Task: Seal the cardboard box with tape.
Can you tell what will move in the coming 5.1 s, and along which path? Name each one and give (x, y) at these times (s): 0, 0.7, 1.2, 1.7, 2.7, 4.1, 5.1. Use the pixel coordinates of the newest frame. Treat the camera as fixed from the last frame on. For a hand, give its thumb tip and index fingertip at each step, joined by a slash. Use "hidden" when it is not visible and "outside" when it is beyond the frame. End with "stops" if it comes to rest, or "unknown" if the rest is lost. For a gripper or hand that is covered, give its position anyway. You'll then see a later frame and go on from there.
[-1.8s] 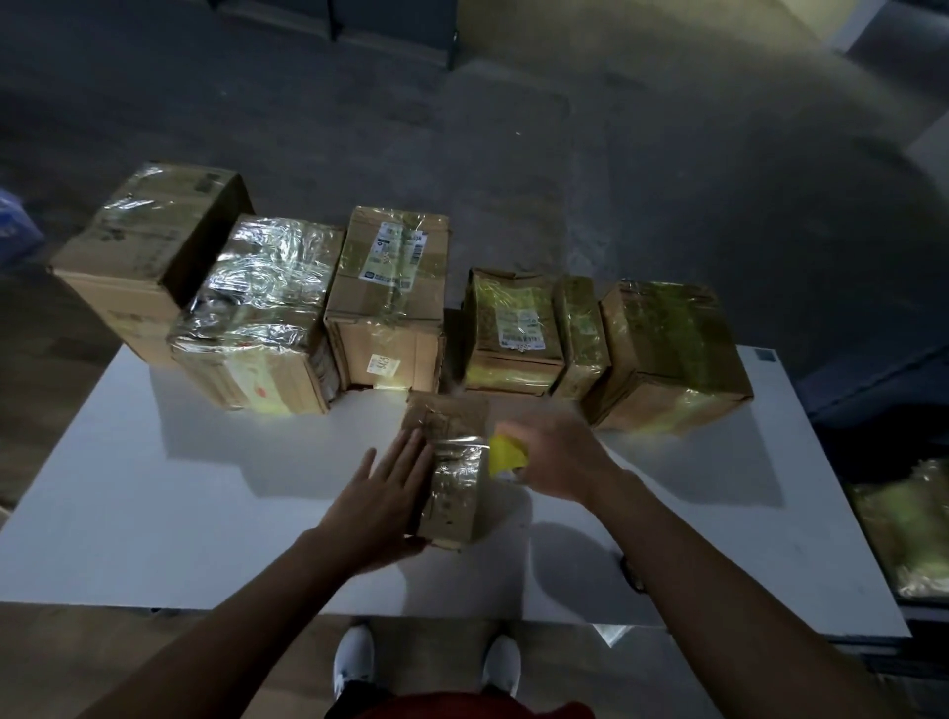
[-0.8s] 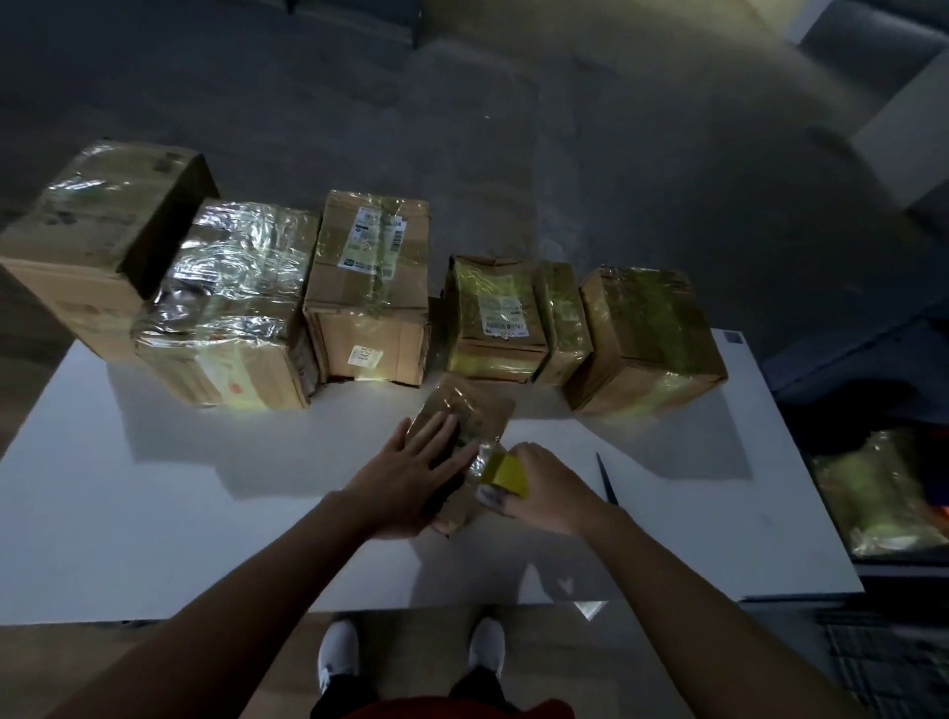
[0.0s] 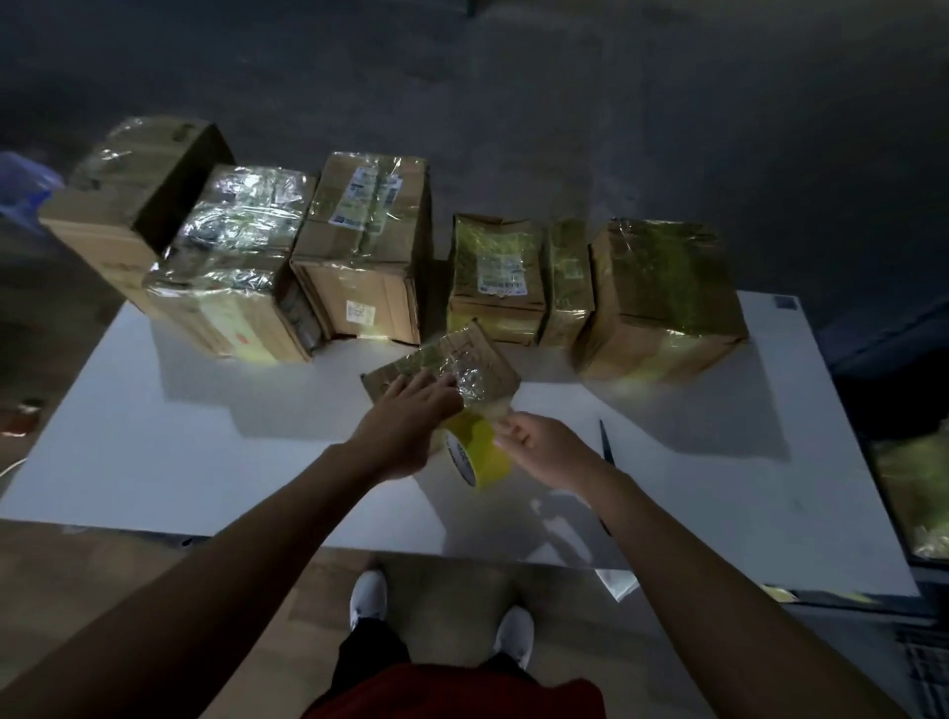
small taped cardboard box: (445, 383) (442, 390) (442, 390) (442, 390) (426, 378) (432, 367) (433, 367)
yellow tape roll: (474, 451) (477, 443) (479, 437) (480, 454) (439, 451) (433, 440) (429, 441)
black-handled scissors: (608, 454) (611, 467) (594, 473) (535, 415) (520, 413) (496, 401) (499, 399)
left hand: (436, 426)/(464, 392) (503, 430)/(504, 430) (539, 443)/(543, 439) (455, 449)/(446, 451) (437, 439)/(421, 421) (433, 430)/(416, 395) (430, 432)/(409, 395)
right hand: (495, 436)/(499, 426) (616, 489)/(623, 470) (593, 490)/(605, 492) (550, 446)/(538, 424) (521, 443)/(511, 417) (485, 423)/(506, 416) (493, 424)/(512, 411)

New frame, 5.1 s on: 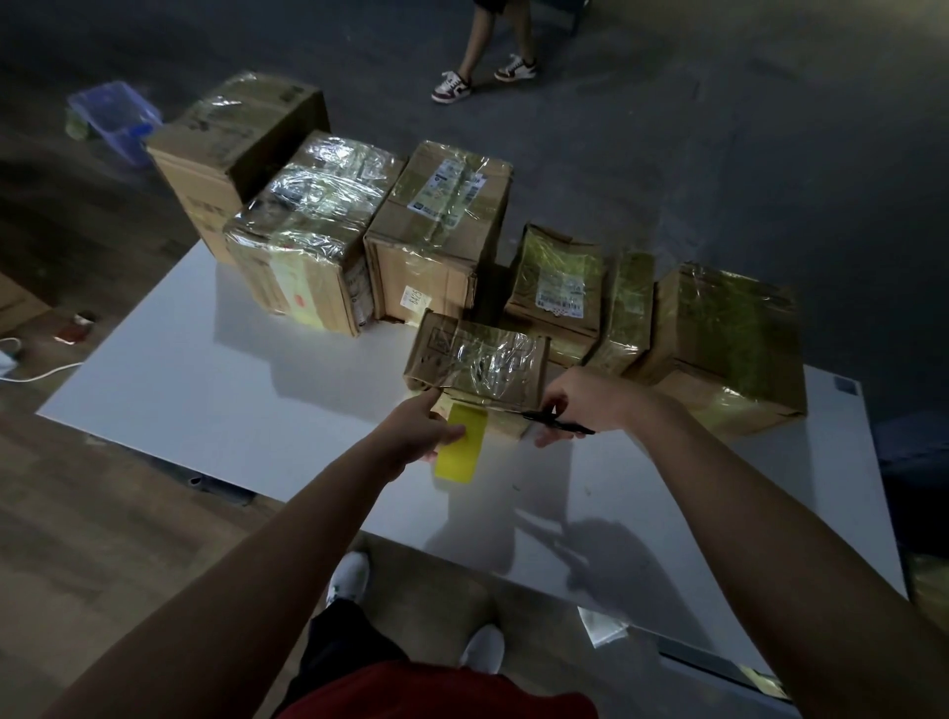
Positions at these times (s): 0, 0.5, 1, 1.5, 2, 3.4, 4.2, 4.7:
small taped cardboard box: (477, 371) (482, 369) (484, 367) (484, 367) (484, 367) (422, 401) (433, 410) (496, 411)
yellow tape roll: (460, 443) (458, 442) (464, 463) (561, 502) (547, 495) (550, 480) stops
black-handled scissors: (540, 418) (537, 420) (562, 453) (612, 508) (605, 487) (614, 507) stops
left hand: (462, 434)/(446, 392) (462, 430)/(445, 378) (463, 445)/(459, 437) (572, 502)/(566, 488) (539, 478)/(513, 459) (429, 372)/(413, 372) (430, 381)/(411, 405) (495, 365)/(477, 401)
right hand: (528, 442)/(548, 433) (525, 447)/(547, 433) (560, 480)/(563, 461) (609, 531)/(637, 517) (617, 515)/(613, 506) (435, 375)/(462, 386) (437, 383)/(463, 406) (504, 364)/(518, 399)

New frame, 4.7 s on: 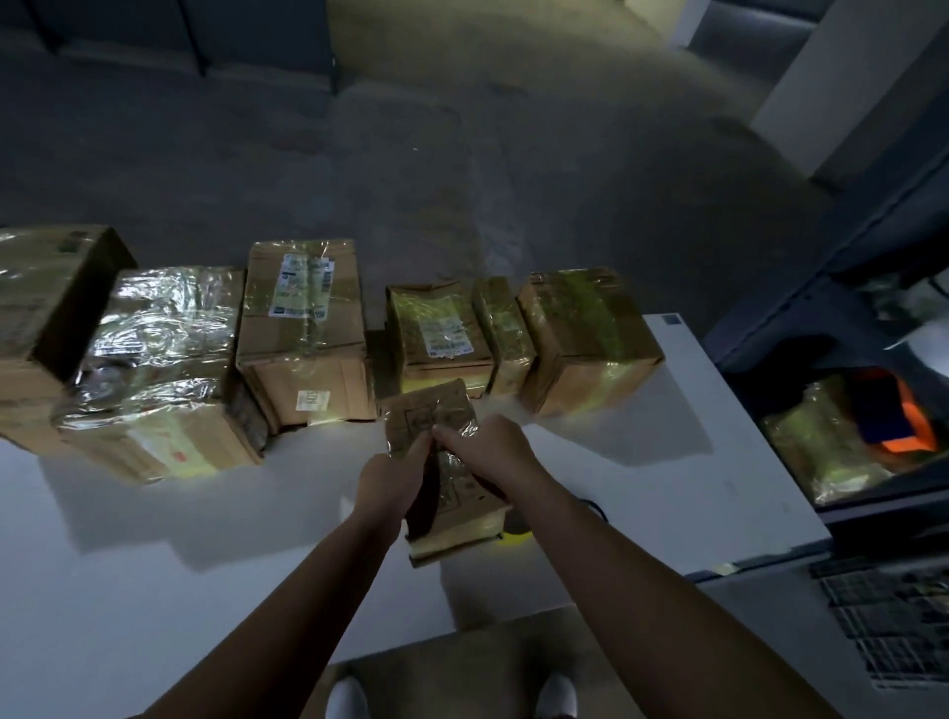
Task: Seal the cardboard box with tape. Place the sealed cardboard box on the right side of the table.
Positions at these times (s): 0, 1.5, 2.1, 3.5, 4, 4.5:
small taped cardboard box: (443, 471) (686, 392) (688, 338) stops
larger cardboard box with yellow tape and a hole: (586, 338) (586, 338) (586, 338) (636, 325) (532, 424) (383, 479)
left hand: (425, 431)/(422, 471) (701, 411)/(697, 410) (702, 334)/(714, 338) (661, 301)/(599, 326) (530, 401)/(504, 431) (345, 466)/(337, 474)
right hand: (434, 427)/(459, 451) (743, 421)/(745, 398) (707, 361)/(697, 353) (686, 294)/(703, 290) (575, 376)/(584, 369) (412, 430)/(445, 451)

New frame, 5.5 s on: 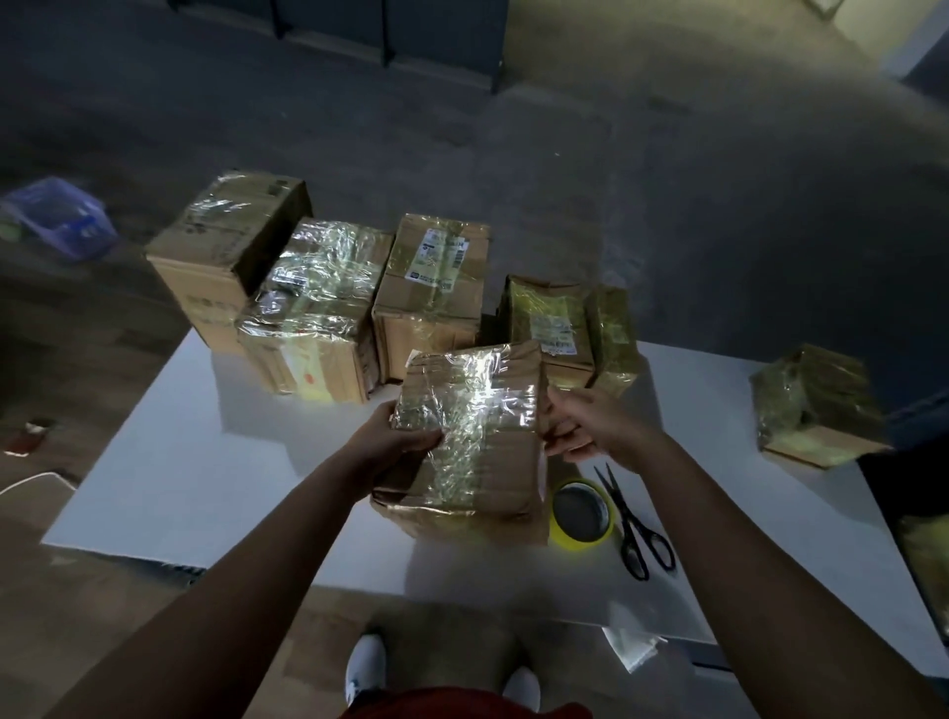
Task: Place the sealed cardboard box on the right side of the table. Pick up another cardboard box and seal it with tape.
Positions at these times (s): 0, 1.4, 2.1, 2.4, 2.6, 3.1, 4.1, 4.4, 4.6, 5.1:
larger cardboard box with yellow tape and a hole: (467, 442) (469, 461) (475, 455) (466, 458) (459, 457) (482, 464) (456, 453) (460, 455) (471, 457) (490, 460)
left hand: (442, 441)/(430, 418) (452, 413)/(446, 448) (493, 402)/(477, 418) (467, 389)/(462, 409) (439, 395)/(435, 426) (447, 428)/(440, 447) (463, 386)/(446, 405) (454, 410)/(446, 420) (461, 413)/(433, 399) (487, 420)/(438, 362)
right hand: (541, 390)/(543, 418) (508, 392)/(532, 379) (493, 376)/(501, 339) (491, 409)/(505, 368) (497, 419)/(531, 389) (521, 414)/(550, 402) (483, 393)/(492, 355) (497, 402)/(509, 363) (507, 406)/(523, 366) (552, 413)/(556, 386)

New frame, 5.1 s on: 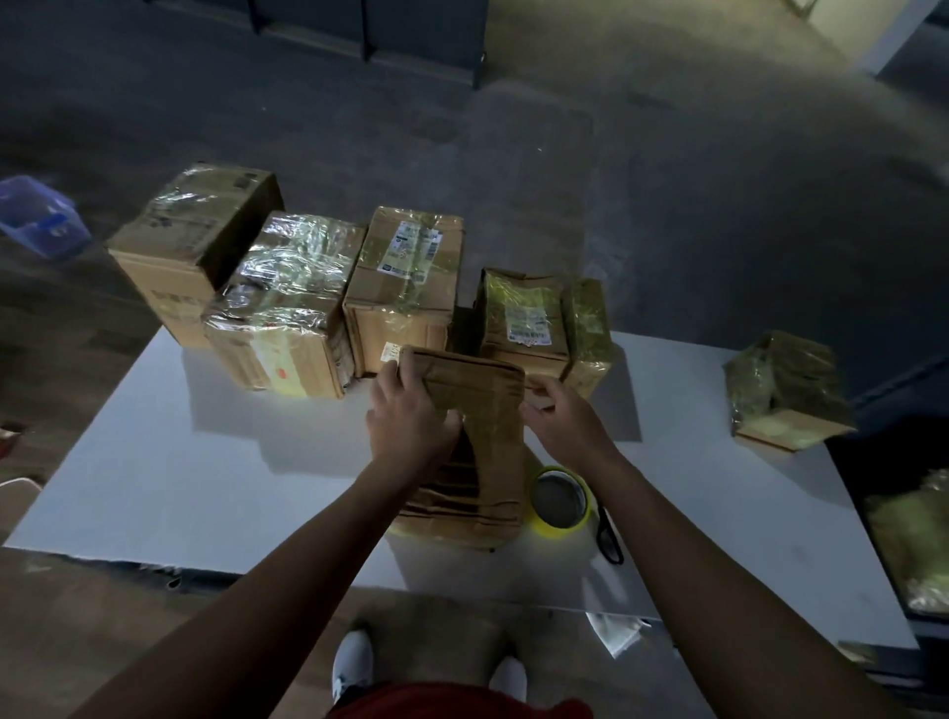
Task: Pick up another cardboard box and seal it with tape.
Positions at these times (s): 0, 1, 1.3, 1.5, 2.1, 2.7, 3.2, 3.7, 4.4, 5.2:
yellow tape roll: (559, 501) (573, 467) (582, 439) (564, 430) (529, 413) (490, 385) (493, 382) (493, 392) (450, 405) (440, 408)
larger cardboard box with yellow tape and a hole: (460, 448) (448, 449) stops
left hand: (457, 408)/(406, 351) (539, 434)/(551, 425) (537, 388)/(554, 367) (535, 394)/(558, 375) (507, 387)/(514, 370) (454, 372)/(456, 385) (449, 382)/(457, 393) (429, 370)/(427, 387) (373, 382)/(365, 408) (398, 393)/(411, 427)
right hand: (523, 400)/(527, 373) (600, 456)/(600, 471) (612, 415)/(599, 405) (583, 402)/(572, 401) (543, 375)/(540, 372) (515, 357)/(503, 354) (503, 343)/(510, 383) (488, 346)/(520, 387) (429, 350)/(463, 379) (422, 349)/(449, 383)

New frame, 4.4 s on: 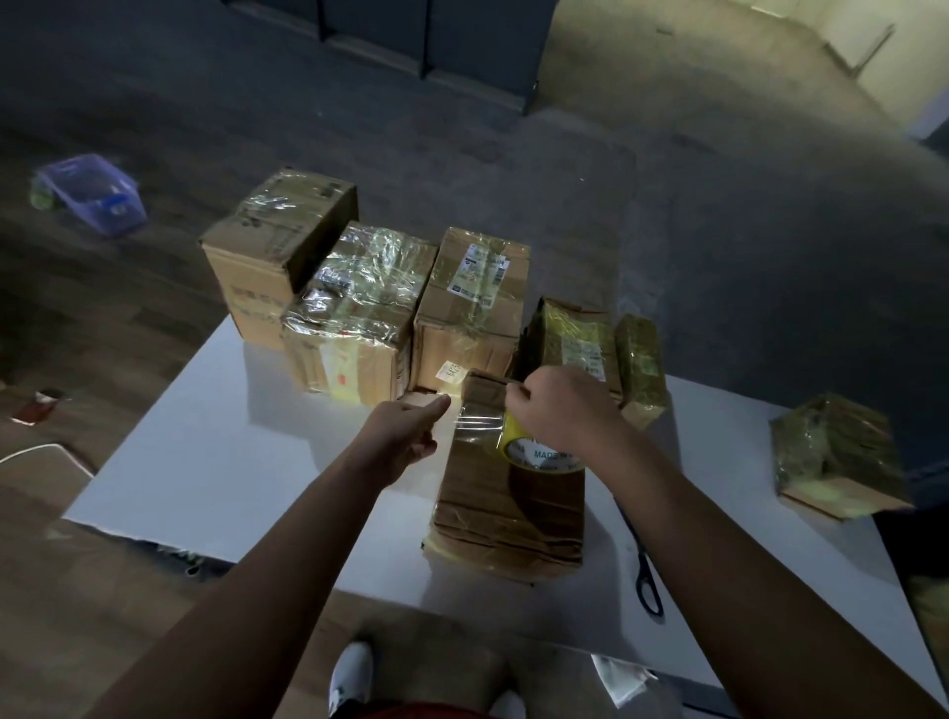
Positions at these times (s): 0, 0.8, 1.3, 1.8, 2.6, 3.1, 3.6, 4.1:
yellow tape roll: (538, 442) (530, 443) (530, 435) (592, 446) (616, 456) (625, 460) (619, 494) (612, 485)
larger cardboard box with yellow tape and a hole: (507, 482) (506, 481) (511, 482) (519, 479) (534, 480) (528, 479) (527, 476) (516, 473)
left hand: (447, 404)/(437, 429) (465, 416)/(473, 452) (486, 409)/(461, 413) (489, 412)/(462, 402) (552, 479)/(532, 422) (578, 501)/(548, 431) (597, 518)/(567, 438) (579, 501)/(582, 432)
right hand: (513, 381)/(547, 415) (506, 379)/(532, 417) (510, 381)/(532, 409) (577, 398)/(611, 430) (595, 404)/(628, 438) (614, 413)/(644, 448) (602, 451)/(626, 480) (600, 438)/(608, 467)

